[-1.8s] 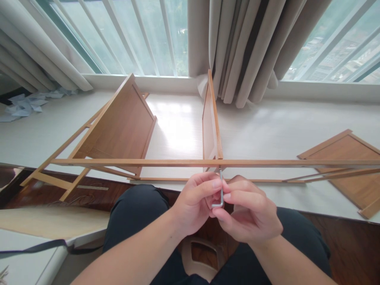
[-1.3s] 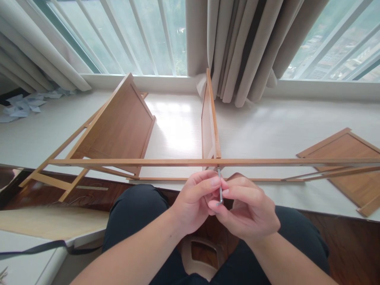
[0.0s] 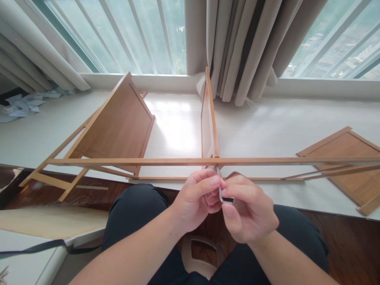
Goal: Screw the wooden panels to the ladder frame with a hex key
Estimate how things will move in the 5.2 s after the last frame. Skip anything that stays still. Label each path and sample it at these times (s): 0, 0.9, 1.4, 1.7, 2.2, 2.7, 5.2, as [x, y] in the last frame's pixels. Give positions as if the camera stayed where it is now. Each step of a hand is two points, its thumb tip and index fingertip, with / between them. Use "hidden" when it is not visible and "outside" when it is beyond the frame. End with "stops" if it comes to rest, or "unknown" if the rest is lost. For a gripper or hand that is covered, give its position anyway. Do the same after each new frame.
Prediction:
silver L-shaped hex key: [221, 193] [220, 193] [219, 193] [220, 193] [220, 192] [220, 192] [217, 210]
left hand: [223, 178]/[220, 189] [222, 180]/[222, 191] [221, 179]/[224, 188] [221, 178]/[223, 188] [222, 178]/[222, 188] [223, 178]/[222, 189] [218, 210]/[223, 209]
right hand: [223, 203]/[221, 198] [219, 211]/[220, 197] [213, 203]/[221, 196] [209, 200]/[220, 194] [218, 202]/[220, 196] [226, 201]/[221, 196] unknown

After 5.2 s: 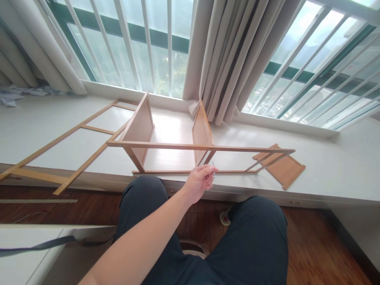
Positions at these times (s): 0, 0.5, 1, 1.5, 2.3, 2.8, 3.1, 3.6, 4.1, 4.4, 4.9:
silver L-shaped hex key: [214, 171] [216, 174] [217, 169] [216, 161] [214, 159] [215, 160] [214, 159] [215, 159] [213, 165] [213, 165] [214, 160]
left hand: [215, 167]/[216, 172] [219, 171]/[218, 176] [220, 166]/[219, 170] [217, 155]/[217, 163] [216, 154]/[216, 162] [216, 154]/[216, 161] [217, 153]/[215, 160] [217, 153]/[215, 160] [216, 157]/[215, 164] [215, 155]/[216, 162] [215, 153]/[216, 160]

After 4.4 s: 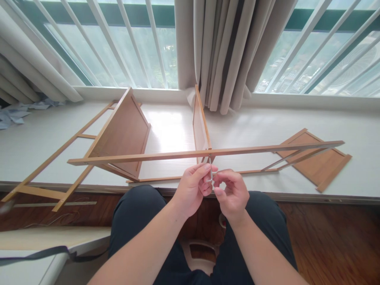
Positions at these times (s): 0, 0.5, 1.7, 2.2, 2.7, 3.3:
silver L-shaped hex key: [212, 177] [212, 171] [212, 168] [213, 167] [213, 168] [213, 171]
right hand: [215, 189]/[219, 177] [205, 183]/[215, 176] [210, 176]/[214, 180] [214, 175]/[214, 180] [217, 175]/[212, 178] [230, 179]/[215, 179]

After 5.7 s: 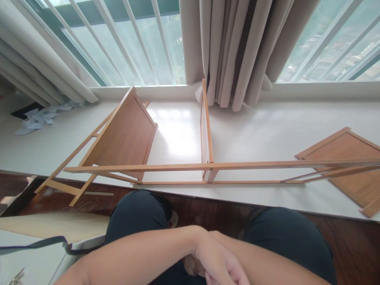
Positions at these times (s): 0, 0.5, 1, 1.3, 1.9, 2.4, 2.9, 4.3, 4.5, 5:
silver L-shaped hex key: hidden hidden [200, 214] [166, 174] [171, 156] [174, 145] [174, 140] [172, 133] [173, 133] [170, 134]
wooden ladder frame with two attached panels: [208, 166] [208, 166] [208, 166] [208, 166] [209, 151] [207, 138] [207, 131] [204, 118] stops
left hand: outside [226, 255]/[226, 264] [202, 207]/[198, 209] [167, 176]/[169, 180] [171, 159]/[173, 159] [173, 148]/[173, 148] [173, 143]/[174, 143] [172, 134]/[171, 135] [172, 134]/[172, 136] [171, 139]/[170, 139]

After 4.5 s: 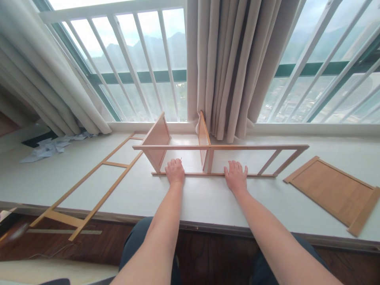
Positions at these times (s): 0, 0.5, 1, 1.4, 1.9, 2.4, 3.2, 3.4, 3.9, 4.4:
silver L-shaped hex key: [180, 161] [178, 162] hidden hidden hidden hidden [189, 178] [207, 169] [211, 175] [215, 176]
left hand: [180, 162]/[179, 163] [179, 166]/[178, 166] [179, 173]/[175, 172] [169, 178]/[170, 177] [168, 184]/[169, 187] unknown
right hand: [227, 168]/[230, 162] [232, 172]/[228, 170] [231, 178]/[229, 178] [238, 182]/[246, 190] [251, 194]/[258, 206] [248, 238]/[257, 244] [215, 226]/[233, 238] [217, 203]/[231, 215] [223, 204]/[233, 210] [221, 207]/[225, 202]

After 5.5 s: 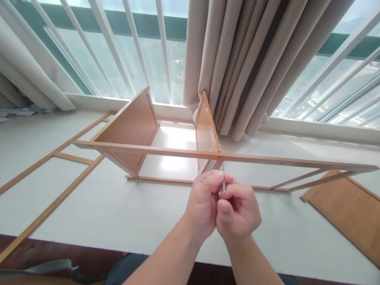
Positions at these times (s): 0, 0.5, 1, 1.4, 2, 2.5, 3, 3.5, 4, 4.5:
silver L-shaped hex key: [224, 180] [220, 173] [219, 173] [220, 170] [222, 170] [222, 172] stops
left hand: [222, 171]/[226, 183] [221, 167]/[224, 177] [219, 167]/[221, 175] [220, 167]/[223, 173] [221, 164]/[223, 173] [220, 162]/[222, 172] [220, 161]/[220, 175] [221, 160]/[224, 174] [221, 162]/[224, 174] [223, 164]/[225, 175]
right hand: [217, 204]/[222, 204] [210, 187]/[219, 185] [209, 185]/[218, 184] [213, 182]/[221, 184] [220, 178]/[222, 186] [226, 177]/[220, 186] [232, 177]/[220, 185] [235, 178]/[220, 183] [234, 180]/[219, 182] [234, 185]/[224, 188]

